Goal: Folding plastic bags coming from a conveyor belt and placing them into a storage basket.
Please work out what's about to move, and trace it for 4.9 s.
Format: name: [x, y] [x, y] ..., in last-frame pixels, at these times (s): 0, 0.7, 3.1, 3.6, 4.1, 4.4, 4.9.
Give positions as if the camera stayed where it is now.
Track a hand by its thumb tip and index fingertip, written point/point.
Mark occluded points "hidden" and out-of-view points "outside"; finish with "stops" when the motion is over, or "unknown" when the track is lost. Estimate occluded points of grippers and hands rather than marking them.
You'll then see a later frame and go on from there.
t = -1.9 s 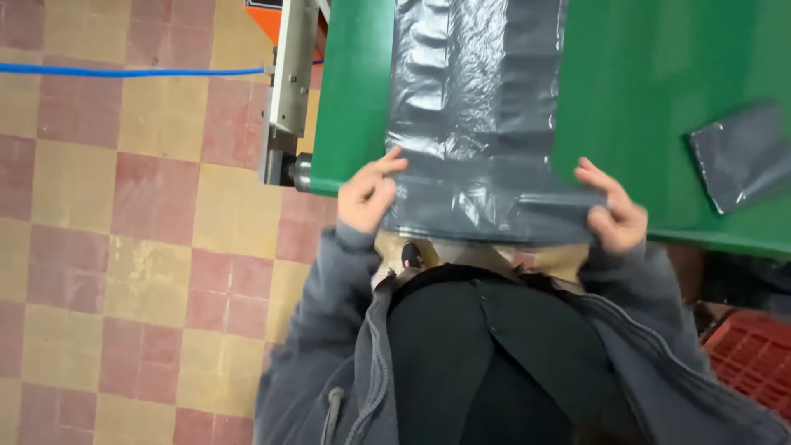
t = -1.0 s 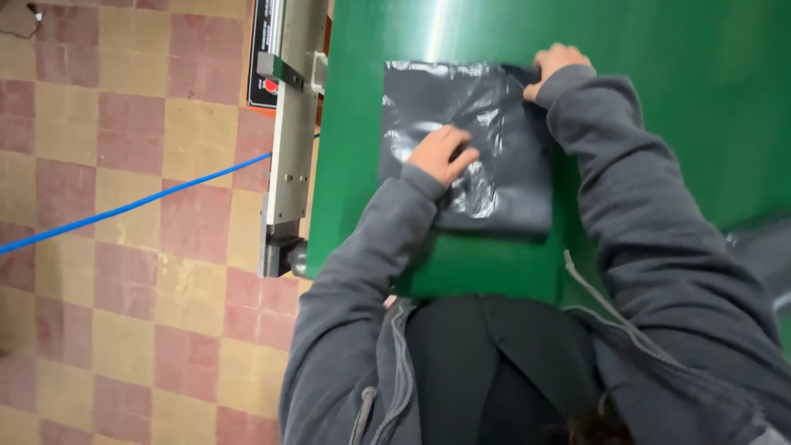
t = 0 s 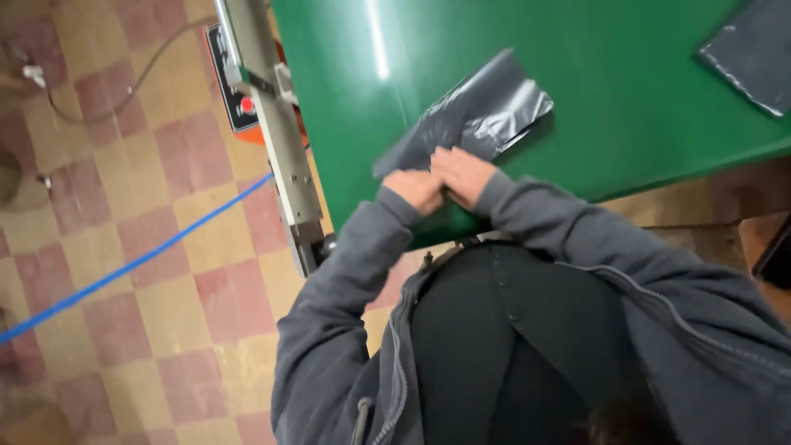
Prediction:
dark gray plastic bag: [476, 117] [501, 133] outside hidden hidden hidden hidden
left hand: [437, 185]/[437, 179] [479, 121]/[460, 113] outside outside [748, 267]/[782, 236] [622, 191]/[649, 151] [685, 151]/[712, 131]
right hand: [452, 190]/[434, 160] [518, 153]/[516, 158] unknown

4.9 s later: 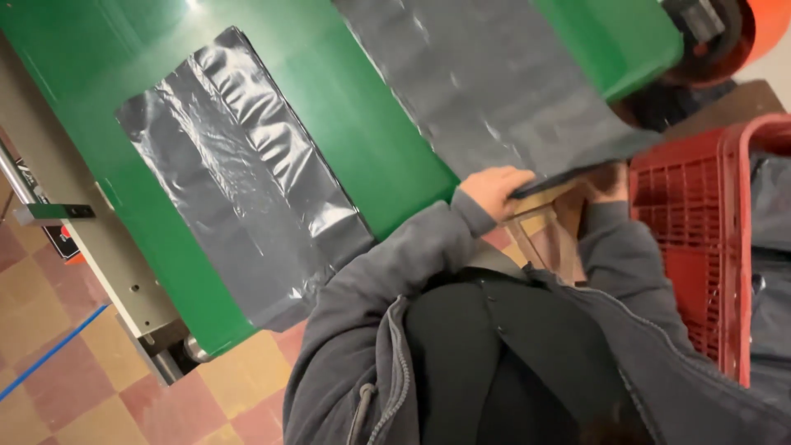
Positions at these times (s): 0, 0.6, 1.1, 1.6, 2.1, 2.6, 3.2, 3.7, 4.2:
dark gray plastic bag: [488, 87] [488, 21] [499, 23] [502, 62] [533, 78] [532, 114] [508, 115] [485, 116] [485, 116]
dark gray plastic bag: [245, 179] [245, 179] [245, 179] [245, 179] [245, 179] [245, 179] [245, 179] [290, 226] [270, 245]
left hand: [515, 193]/[528, 173] [386, 46]/[380, 47] [415, 54]/[388, 43] [371, 120]/[399, 112] [462, 175]/[458, 161] [470, 96]/[481, 131] [463, 138]/[449, 122] [351, 305]/[353, 313] [298, 327]/[298, 333]
right hand: [581, 175]/[594, 147] [517, 7]/outside [492, 14]/outside [544, 89]/[538, 87] [532, 136]/[515, 119] [540, 148]/[535, 142] [467, 161]/[456, 124] [477, 215]/[475, 183] [420, 267]/[417, 253]

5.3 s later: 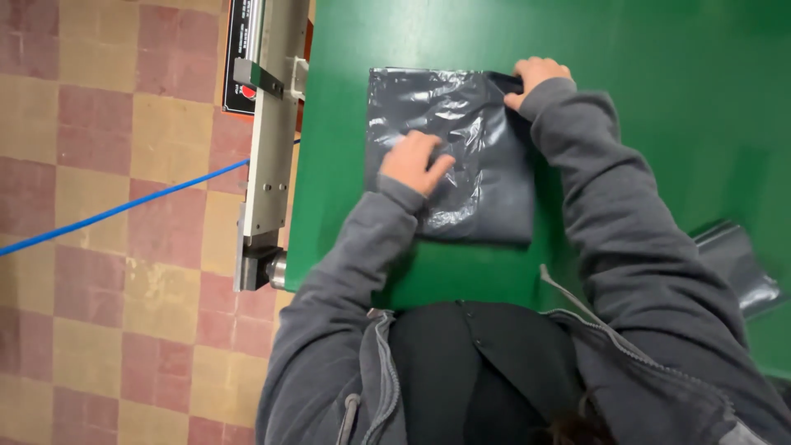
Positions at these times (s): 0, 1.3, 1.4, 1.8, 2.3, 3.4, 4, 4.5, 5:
dark gray plastic bag: [735, 269] [735, 269] [735, 269] [735, 269] [633, 295] outside outside hidden hidden
dark gray plastic bag: [452, 156] [467, 216] [472, 218] [536, 260] [681, 272] outside outside outside hidden
left hand: [439, 149]/[430, 133] [425, 174]/[426, 194] [440, 195]/[426, 197] [512, 271]/[509, 264] [663, 239]/[643, 223] [720, 425]/[765, 440] outside [567, 426]/[572, 419] [507, 286]/[529, 249]
right hand: [508, 95]/[519, 74] [483, 239]/[479, 222] [489, 236]/[485, 223] [547, 260]/[556, 250] [709, 285]/[748, 290] [754, 443]/[782, 440] outside/[652, 444] outside/[662, 443] [581, 277]/[582, 264]

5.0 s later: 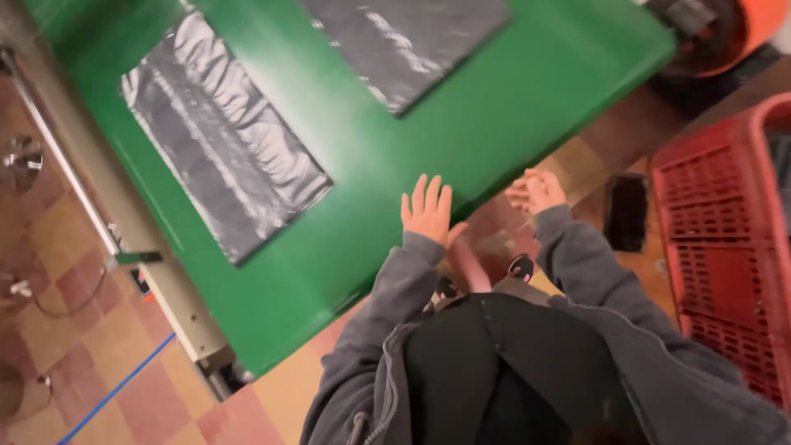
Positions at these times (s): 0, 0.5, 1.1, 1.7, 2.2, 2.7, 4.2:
dark gray plastic bag: [405, 40] [469, 62] [468, 41] [471, 43] [477, 53] [495, 49] [493, 72]
dark gray plastic bag: [225, 136] [225, 136] [225, 136] [225, 136] [225, 136] [225, 136] [296, 220]
left hand: [464, 230]/[448, 190] [506, 173]/[512, 153] [398, 49]/[393, 58] [437, 57]/[447, 54] [408, 104]/[397, 100] [457, 131]/[453, 125] [350, 286]/[343, 286]
right hand: [533, 184]/[528, 175] [604, 146]/[583, 137] outside outside [537, 54]/[528, 51] [501, 101]/[483, 87] [448, 237]/[444, 240]

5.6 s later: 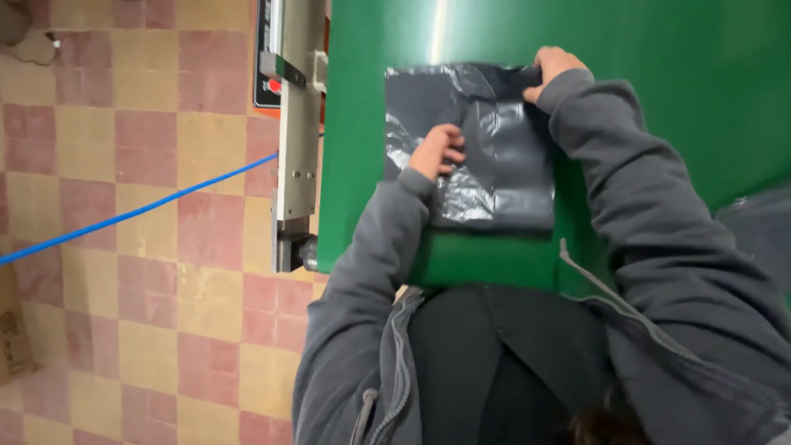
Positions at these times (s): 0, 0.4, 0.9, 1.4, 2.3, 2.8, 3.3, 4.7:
dark gray plastic bag: [759, 232] [759, 232] [759, 232] [759, 232] [680, 211] [672, 211] hidden hidden
dark gray plastic bag: [470, 148] [458, 183] [455, 215] [499, 203] [737, 184] [666, 188] outside hidden
left hand: [441, 132]/[454, 131] [348, 141]/[398, 133] [401, 242]/[401, 231] [454, 161]/[457, 174] [712, 147]/[688, 128] [657, 174]/[648, 155] [776, 346]/outside [633, 296]/[635, 286]
right hand: [526, 97]/[539, 67] [521, 199]/[520, 199] [489, 244]/[481, 223] [509, 226]/[507, 214] [786, 192]/outside [710, 214]/outside outside outside

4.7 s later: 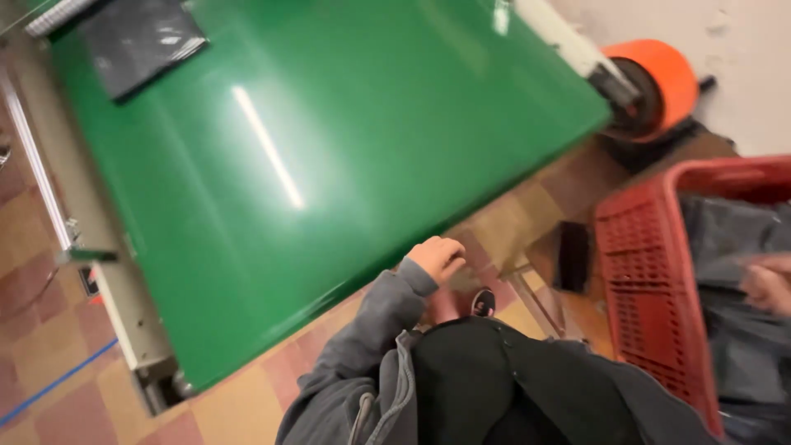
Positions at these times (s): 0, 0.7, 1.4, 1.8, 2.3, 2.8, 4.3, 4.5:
dark gray plastic bag: hidden [504, 76] [498, 122] [498, 132] [499, 129] [489, 140] [497, 194] [497, 194]
dark gray plastic bag: [142, 43] [142, 43] [142, 43] [142, 43] [142, 43] [142, 43] [278, 271] [274, 268]
left hand: [461, 262]/[460, 255] [484, 247]/[477, 201] [494, 189]/[512, 172] [430, 118]/[424, 123] [473, 135]/[468, 129] [429, 168]/[408, 159] [282, 330]/[289, 340] [250, 381]/[248, 386]
right hand: [731, 260]/[720, 246] [584, 196]/[569, 205] [635, 177]/[631, 140] [536, 84]/[555, 62] [517, 83]/[520, 68] [545, 152]/[537, 146] [462, 321]/[454, 324] [408, 326]/[404, 329]

